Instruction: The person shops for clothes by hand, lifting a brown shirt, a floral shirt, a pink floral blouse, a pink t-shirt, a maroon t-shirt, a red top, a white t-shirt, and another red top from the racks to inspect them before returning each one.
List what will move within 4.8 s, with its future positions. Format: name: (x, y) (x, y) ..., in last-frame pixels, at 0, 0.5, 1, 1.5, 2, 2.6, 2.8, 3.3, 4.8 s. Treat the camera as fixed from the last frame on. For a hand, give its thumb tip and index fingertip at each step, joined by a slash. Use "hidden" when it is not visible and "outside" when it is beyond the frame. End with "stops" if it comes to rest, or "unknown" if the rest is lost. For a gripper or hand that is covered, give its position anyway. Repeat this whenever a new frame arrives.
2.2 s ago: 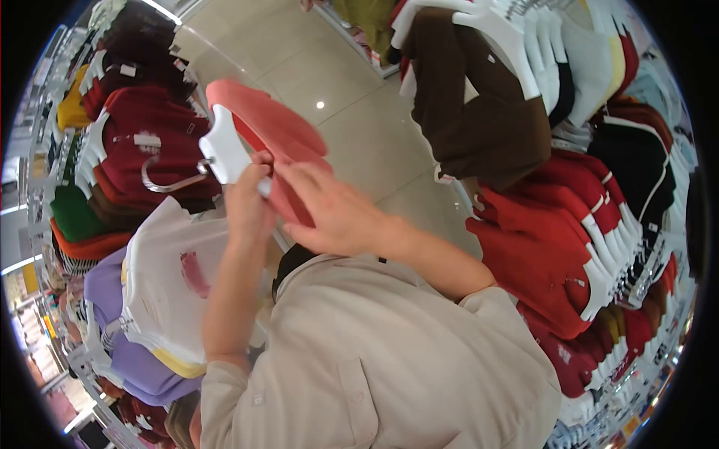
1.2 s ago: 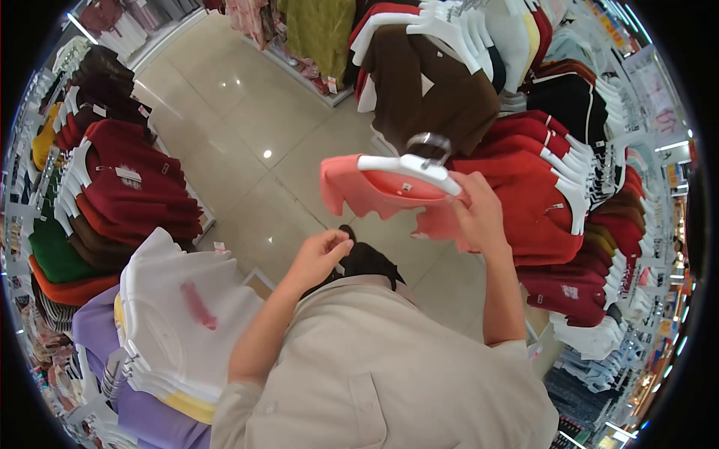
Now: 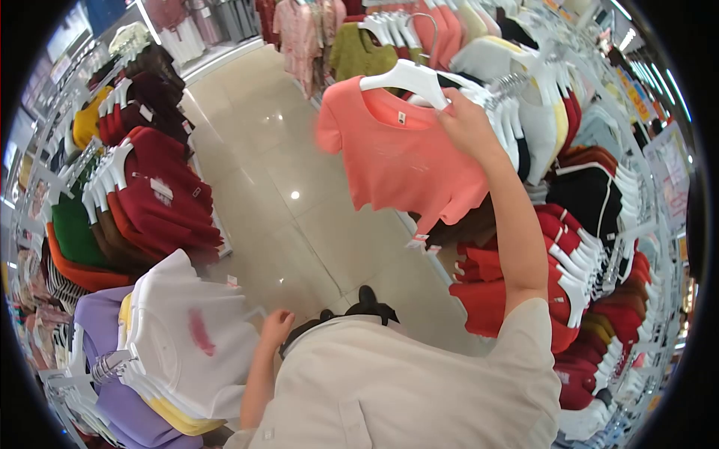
pink t-shirt on a white hanger: (399, 155) (353, 131) (312, 82) (283, 49) (273, 23) (277, 19) (275, 16) (273, 27) (273, 27)
left hand: (293, 316)/(288, 314) (266, 301)/(264, 304) (254, 274)/(260, 279) (246, 206)/(247, 210) (204, 117)/(207, 120) (218, 137)/(218, 141) (214, 102)/(217, 105) (211, 118)/(213, 121) (231, 166)/(234, 171)
right hand: (436, 114)/(442, 98) (348, 64)/(363, 64) (300, 21)/(308, 22) outside outside outside outside (245, 79)/(246, 82) (306, 129)/(307, 132)

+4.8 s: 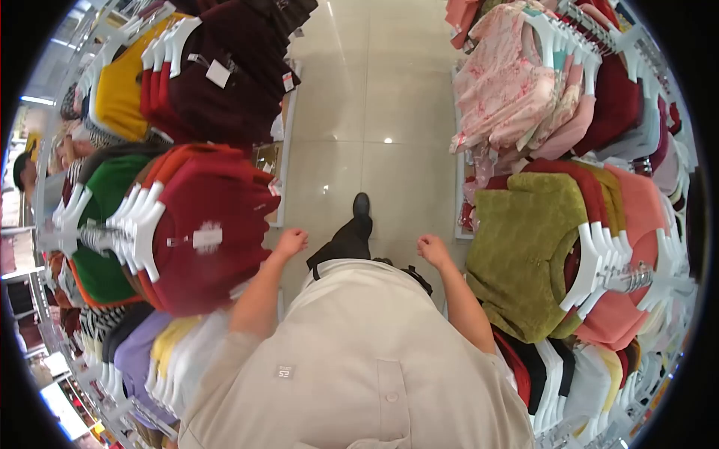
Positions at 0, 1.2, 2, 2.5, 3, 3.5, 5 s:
maroon printed t-shirt on a white hanger: (211, 236) (211, 236) (211, 236) (212, 229) (237, 313) (308, 376) (295, 369)
left hand: (307, 232)/(308, 238) (199, 341)/(192, 338) (176, 287)/(159, 282) (152, 274)/(145, 267) (195, 399)/(181, 385) outside (222, 439)/(212, 423)
right hand: (418, 240)/(417, 241) (387, 362)/(386, 362) (296, 340)/(299, 328) (149, 226)/(141, 218) (226, 390)/(217, 385) (398, 415)/(429, 414) (371, 445)/(369, 438)

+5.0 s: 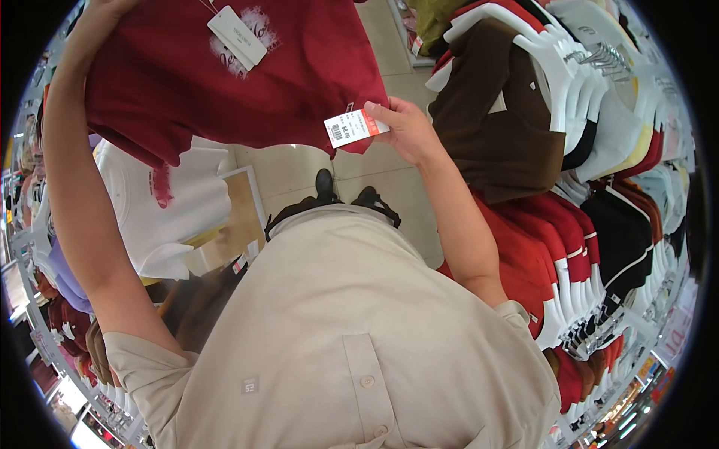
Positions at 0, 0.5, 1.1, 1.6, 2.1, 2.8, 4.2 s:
maroon printed t-shirt on a white hanger: (242, 67) (245, 67) (256, 79) (273, 92) (275, 100) (334, 173) (278, 65)
left hand: outside outside outside (189, 12)/(181, 12) (219, 14)/(212, 13) (299, 182)/(286, 165) (180, 47)/(169, 30)
right hand: (369, 104)/(363, 106) (377, 113)/(375, 116) (386, 129)/(383, 131) (397, 144)/(395, 150) (400, 151)/(398, 154) (367, 146)/(377, 135) (311, 37)/(325, 19)

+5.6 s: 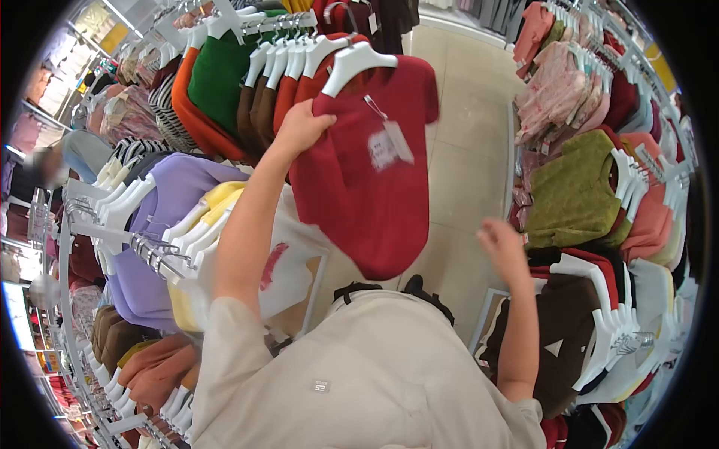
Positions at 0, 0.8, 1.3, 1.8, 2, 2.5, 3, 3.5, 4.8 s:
maroon printed t-shirt on a white hanger: (371, 163) (347, 126) (330, 247) stops
red short-sleeved top on a white hanger: (550, 433) (550, 433) (550, 433) (550, 433) (550, 433) (550, 433) (550, 433) (550, 433) outside
left hand: (332, 118)/(328, 114) (327, 99)/(321, 102) (332, 108)/(311, 112) (367, 310)/(365, 307) (357, 355)/(356, 348) (308, 392)/(305, 388) (280, 414)/(279, 408) (278, 419)/(277, 419) outside
right hand: (482, 237)/(486, 224) (421, 326)/(427, 318) (400, 354)/(407, 350) (407, 396)/(405, 396) (400, 419)/(398, 420) (411, 421)/(409, 419) (387, 431)/(386, 431) outside outside

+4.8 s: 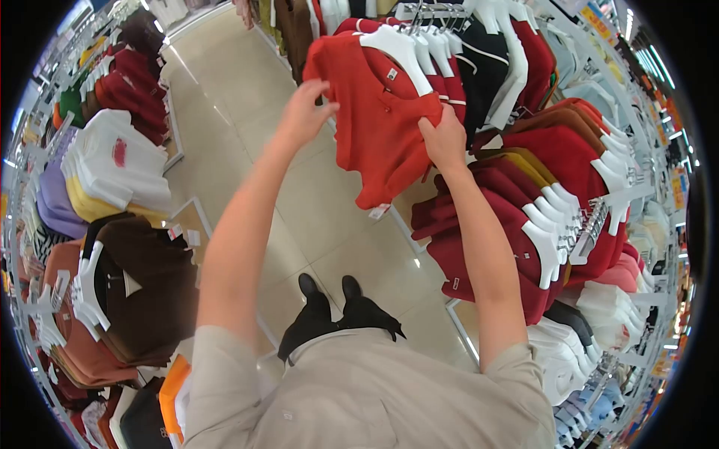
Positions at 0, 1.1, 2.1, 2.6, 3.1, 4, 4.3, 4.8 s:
red short-sleeved top on a white hanger: (376, 118) (336, 247) (340, 259) (279, 255) (229, 306) (168, 295) (206, 299) (205, 287)
left hand: (336, 106)/(328, 83) (244, 269)/(181, 215) (207, 345)/(217, 327) (303, 376)/(281, 312) (199, 374)/(204, 349) (100, 386)/(103, 370) (103, 364)/(115, 359) (109, 342)/(117, 338)
right hand: (424, 118)/(436, 108) (410, 212)/(417, 197) (448, 240)/(449, 248) (319, 348)/(334, 338) (328, 342)/(328, 330) (325, 288)/(316, 290) (386, 285)/(379, 297) (410, 282)/(405, 299)

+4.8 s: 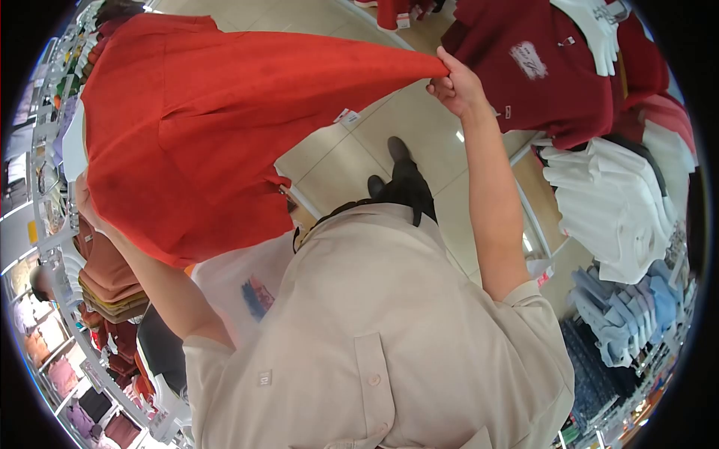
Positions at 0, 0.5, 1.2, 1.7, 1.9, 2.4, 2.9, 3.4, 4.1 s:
red short-sleeved top on a white hanger: (213, 123) (301, 141) (248, 115) (269, 141) (268, 136) (292, 135) (296, 120) (317, 91) outside
left hand: (90, 175)/(97, 162) (247, 121)/(250, 81) (165, 150)/(168, 114) (171, 162)/(181, 130) (178, 159)/(186, 131) (194, 125)/(218, 106) (277, 62)/(278, 75) outside/(327, 5) (301, 47)/(308, 51)
right hand: (442, 49)/(441, 67) (242, 79)/(286, 86) (326, 113)/(332, 107) (385, 80)/(367, 80) (390, 81)/(372, 83) (394, 82)/(387, 85) (316, 132)/(328, 85) (361, 67)/(367, 26) outside

